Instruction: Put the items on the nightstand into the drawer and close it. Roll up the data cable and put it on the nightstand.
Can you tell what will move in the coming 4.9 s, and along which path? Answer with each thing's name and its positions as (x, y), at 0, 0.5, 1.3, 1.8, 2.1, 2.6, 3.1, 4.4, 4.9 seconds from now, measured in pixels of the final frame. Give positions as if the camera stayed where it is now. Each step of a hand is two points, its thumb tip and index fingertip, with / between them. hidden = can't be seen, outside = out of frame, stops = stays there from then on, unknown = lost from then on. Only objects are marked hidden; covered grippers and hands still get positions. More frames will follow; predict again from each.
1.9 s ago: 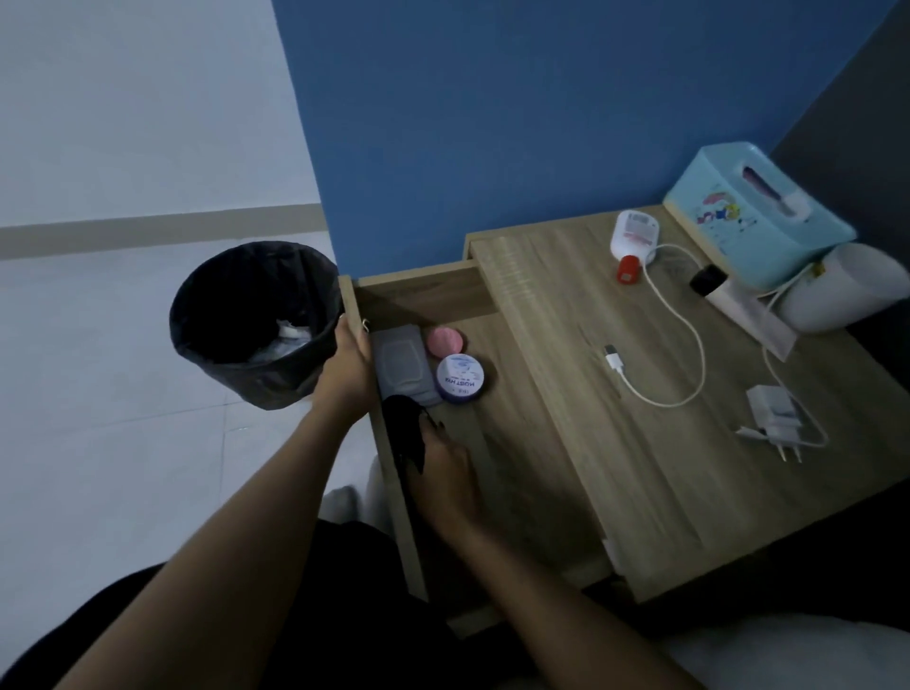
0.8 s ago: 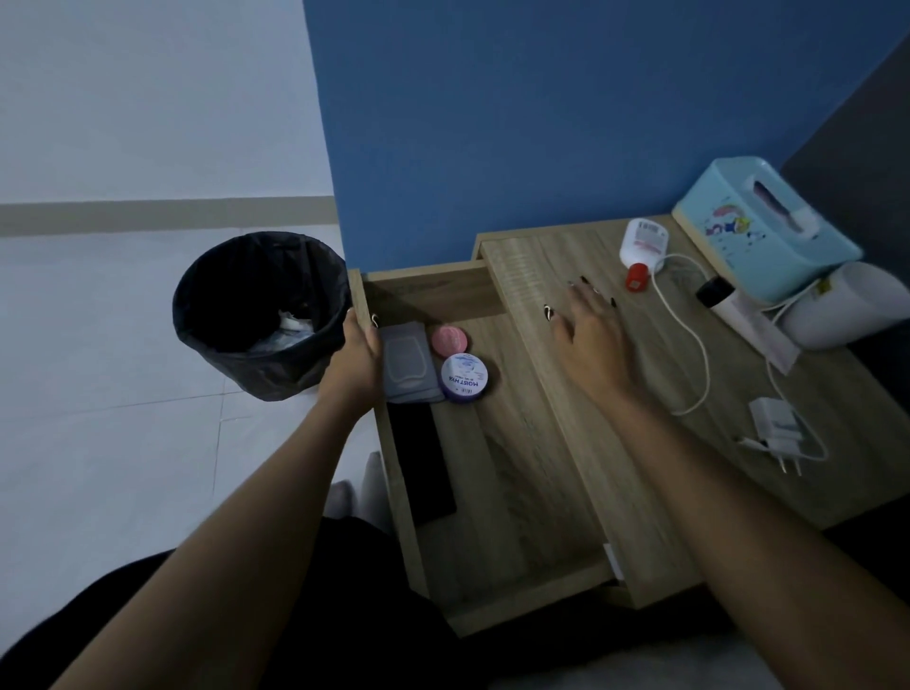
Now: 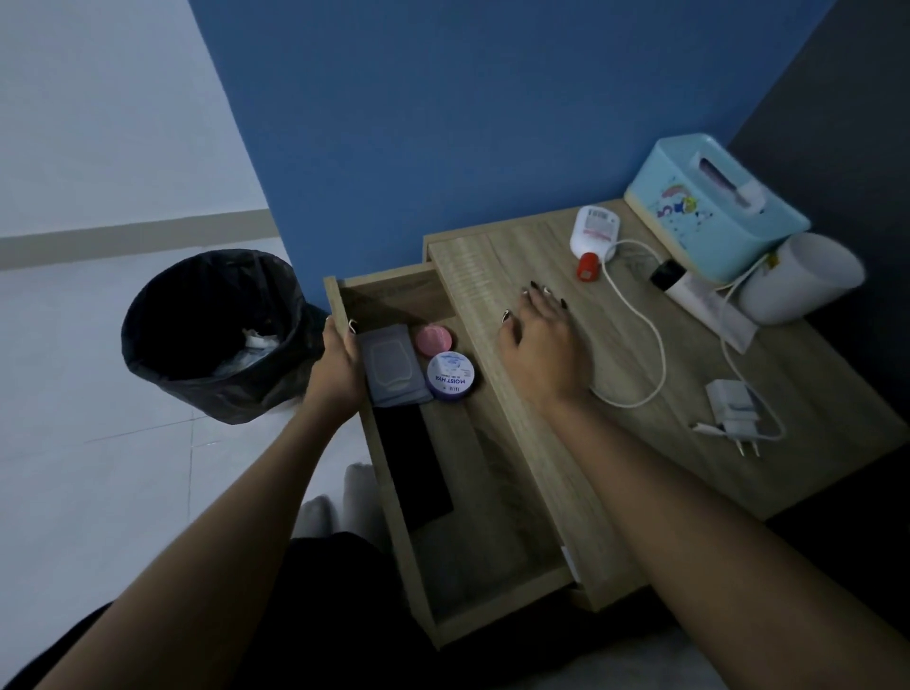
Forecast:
wooden drawer: (448, 448) (478, 437) (494, 436) (473, 385) (463, 339) hidden hidden hidden hidden
white data cable: (658, 339) (658, 339) (658, 339) (658, 339) (658, 339) (789, 331) (734, 251) hidden hidden
left hand: (355, 326)/(333, 313) (435, 302)/(414, 297) (466, 284)/(450, 293) (493, 280)/(455, 306) unknown

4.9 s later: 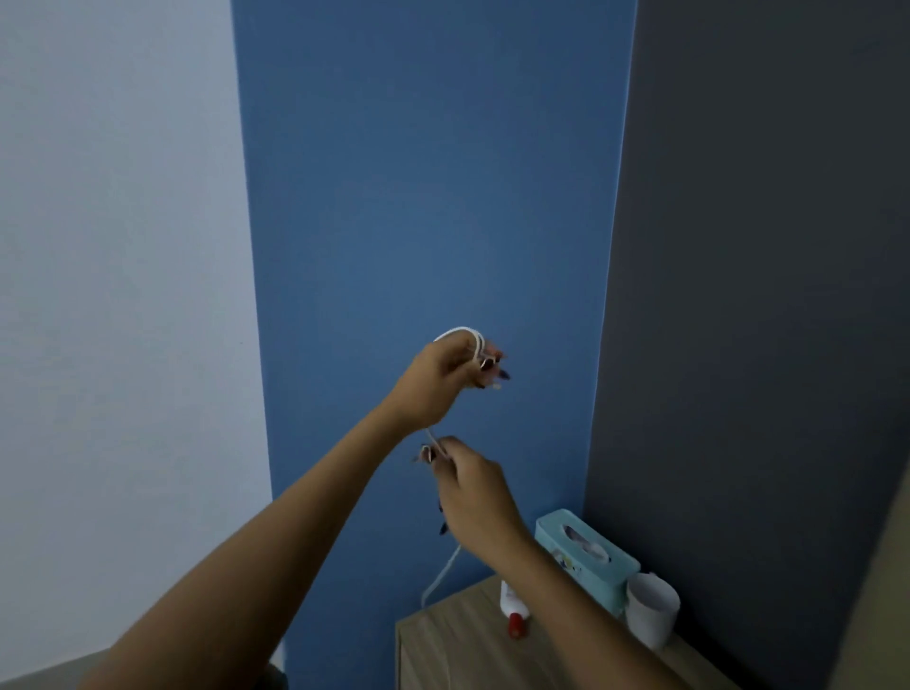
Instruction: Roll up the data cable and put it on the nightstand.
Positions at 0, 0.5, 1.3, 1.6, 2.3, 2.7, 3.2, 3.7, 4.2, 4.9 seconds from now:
white data cable: (452, 384) (494, 398) (401, 393) (467, 427) (430, 386) (479, 432) (469, 423) (456, 430) (452, 434) (486, 443)
left hand: (470, 360)/(487, 360) (444, 411)/(436, 461) (402, 384)/(411, 393) (428, 428)/(436, 462) (434, 409)/(453, 404) (497, 433)/(477, 464) (449, 382)/(445, 413) (432, 391)/(435, 425) (436, 397)/(430, 425) (458, 410)/(471, 443)
right hand: (437, 451)/(422, 461) (553, 374)/(538, 384) (464, 451)/(441, 458) (511, 387)/(500, 402) (433, 468)/(420, 480) (504, 404)/(492, 403) (469, 439)/(463, 432) (501, 434)/(495, 439) (459, 449)/(470, 450) (477, 436)/(502, 426)

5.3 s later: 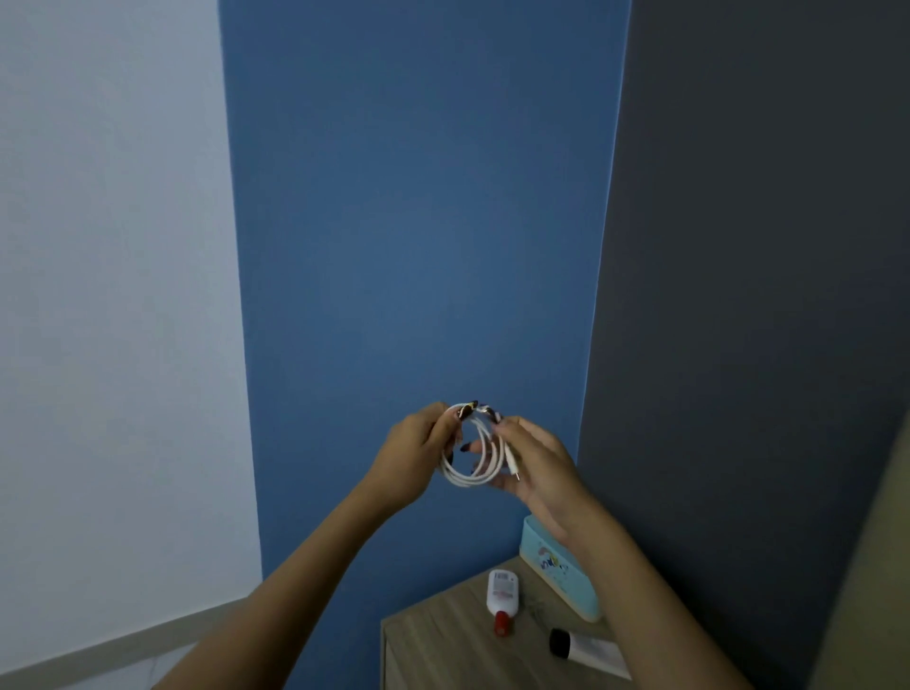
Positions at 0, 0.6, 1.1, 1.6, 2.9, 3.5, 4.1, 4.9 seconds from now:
white data cable: (475, 445) (474, 446) (475, 418) (478, 411) (458, 473) (459, 464) (469, 484) (499, 482)
left hand: (456, 407)/(455, 444) (452, 407)/(446, 440) (450, 382)/(447, 416) (451, 377)/(455, 422) (446, 444)/(449, 462) (444, 438)/(446, 464) (457, 446)/(469, 446) (480, 453)/(478, 476)
right hand: (488, 428)/(480, 440) (508, 438)/(498, 447) (465, 437)/(465, 442) (477, 399)/(511, 392) (511, 444)/(504, 461) (475, 458)/(487, 459) (469, 479)/(467, 471) (523, 471)/(517, 475)

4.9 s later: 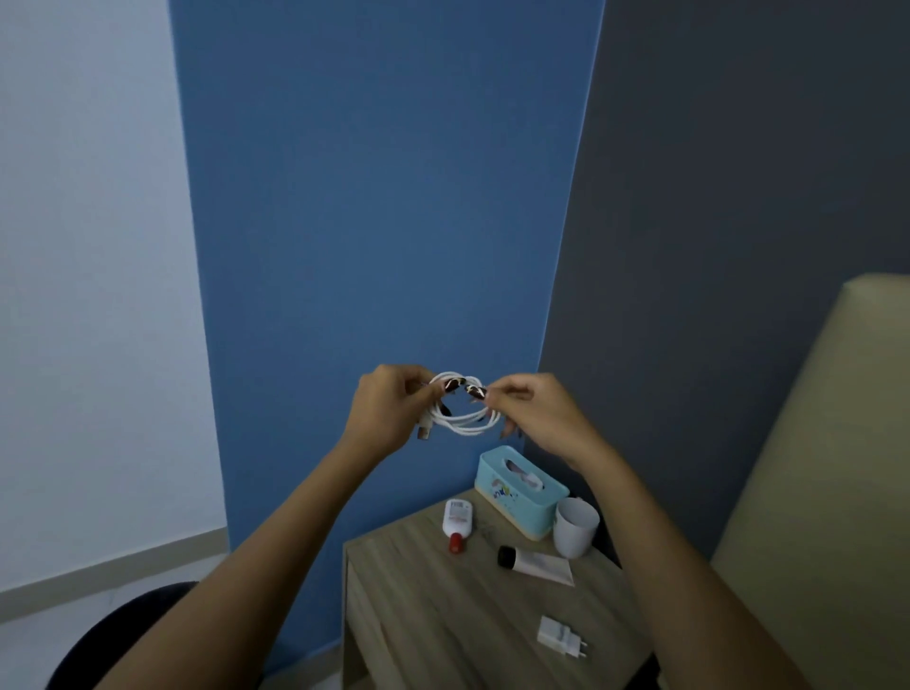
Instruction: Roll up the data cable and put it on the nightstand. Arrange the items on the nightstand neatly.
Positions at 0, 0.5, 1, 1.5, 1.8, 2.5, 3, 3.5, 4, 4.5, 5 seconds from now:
white data cable: (461, 404) (462, 427) (465, 460) (485, 464) (539, 545) (638, 609) (630, 604) (642, 605) stops
white charger plug: (560, 637) (560, 637) (560, 637) (560, 637) (560, 637) (560, 637) (560, 637) (566, 638) (573, 569) (597, 574) (599, 578)
left hand: (444, 378)/(442, 399) (434, 425)/(440, 424) (444, 450)/(454, 450) (470, 447)/(476, 450) (484, 517)/(490, 511) (520, 591)/(509, 554) (519, 583)/(508, 549) (565, 655)/(563, 616) (574, 574)/(565, 559) (601, 581)/(588, 563) (603, 590)/(592, 562)
right hand: (484, 395)/(478, 400) (480, 416)/(475, 393) (452, 492)/(482, 418) (476, 479)/(498, 443) (526, 554)/(549, 527) (618, 612)/(654, 607) (613, 610)/(638, 594) (592, 610)/(600, 609) (577, 638)/(579, 632) (583, 648)/(606, 640) (587, 649)/(605, 635)

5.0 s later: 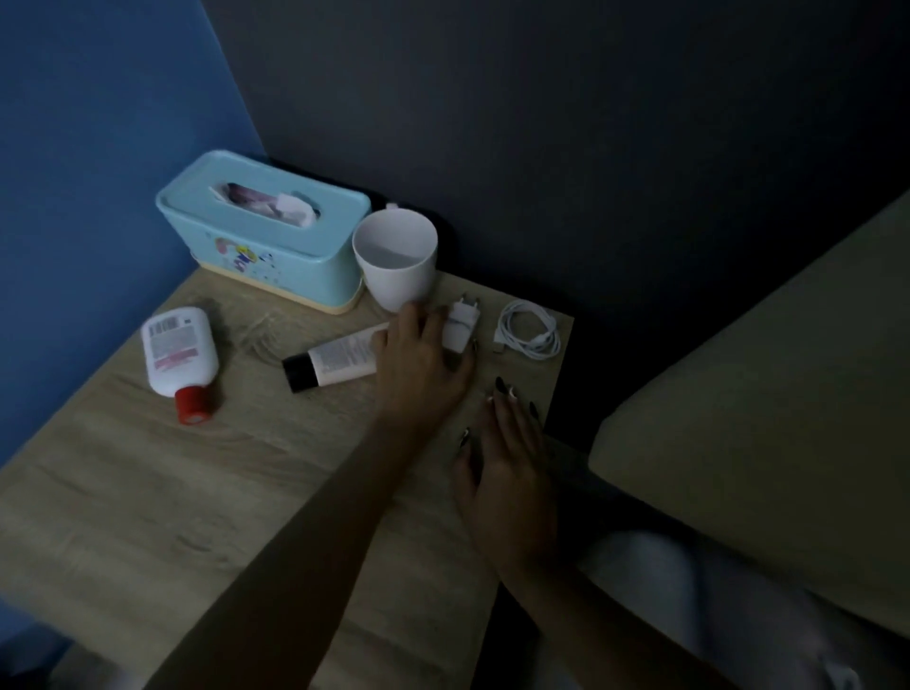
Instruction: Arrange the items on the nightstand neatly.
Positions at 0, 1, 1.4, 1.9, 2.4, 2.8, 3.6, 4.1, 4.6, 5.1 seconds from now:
white bottle with red cap: (181, 357) (181, 357) (181, 357) (181, 357) (186, 343) (185, 353) (182, 353) (178, 296) (184, 291) (188, 290)
pale pink tube with black cap: (343, 357) (343, 357) (343, 357) (343, 357) (367, 344) (367, 358) (318, 325) (286, 301) (253, 283) (253, 279)
left hand: (471, 345)/(443, 307) (366, 409)/(337, 377) (187, 523)/(150, 487) (186, 416)/(130, 399) (234, 349)/(136, 329) (195, 342)/(149, 333) (236, 363)/(125, 326) (220, 319)/(138, 287) (218, 320)/(155, 294) (219, 320)/(165, 285)
right hand: (470, 442)/(489, 402) (462, 452)/(469, 430) (366, 488)/(398, 464) (335, 410)/(362, 354) (303, 338)/(366, 313) (332, 392)/(397, 312) (299, 351)/(317, 318) (268, 345)/(288, 314) (251, 328)/(258, 301) (253, 325)/(268, 303)

